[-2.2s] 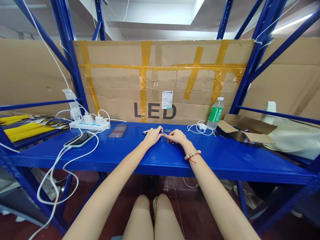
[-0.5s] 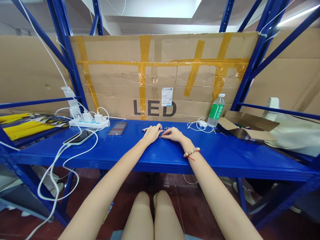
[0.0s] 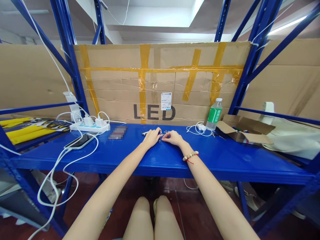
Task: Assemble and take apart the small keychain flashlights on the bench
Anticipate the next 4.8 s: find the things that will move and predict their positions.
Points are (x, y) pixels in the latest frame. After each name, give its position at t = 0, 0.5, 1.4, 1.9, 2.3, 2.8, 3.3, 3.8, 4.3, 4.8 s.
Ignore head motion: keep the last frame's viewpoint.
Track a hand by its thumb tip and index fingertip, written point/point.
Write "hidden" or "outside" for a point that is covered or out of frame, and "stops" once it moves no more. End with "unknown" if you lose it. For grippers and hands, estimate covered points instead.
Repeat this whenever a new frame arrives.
right hand: (162, 140)/(163, 139) (161, 132)/(160, 132) (158, 141)/(159, 140) (161, 139)/(160, 138) (164, 137)/(164, 138) (163, 129)/(164, 129) (162, 130)/(162, 130) stops

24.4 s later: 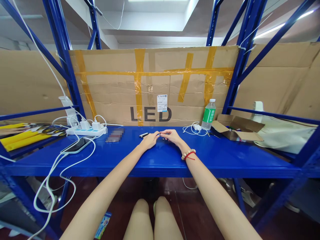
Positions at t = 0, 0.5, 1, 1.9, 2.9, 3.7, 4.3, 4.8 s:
small metal flashlight part: hidden hidden hidden hidden (170, 140) (165, 134) (163, 133) (164, 136)
right hand: (159, 135)/(159, 133) (160, 138)/(162, 137) (159, 135)/(162, 137) (161, 137)/(162, 139) (169, 142)/(168, 141) (165, 135)/(164, 135) (163, 132)/(163, 134) (162, 136)/(165, 139)

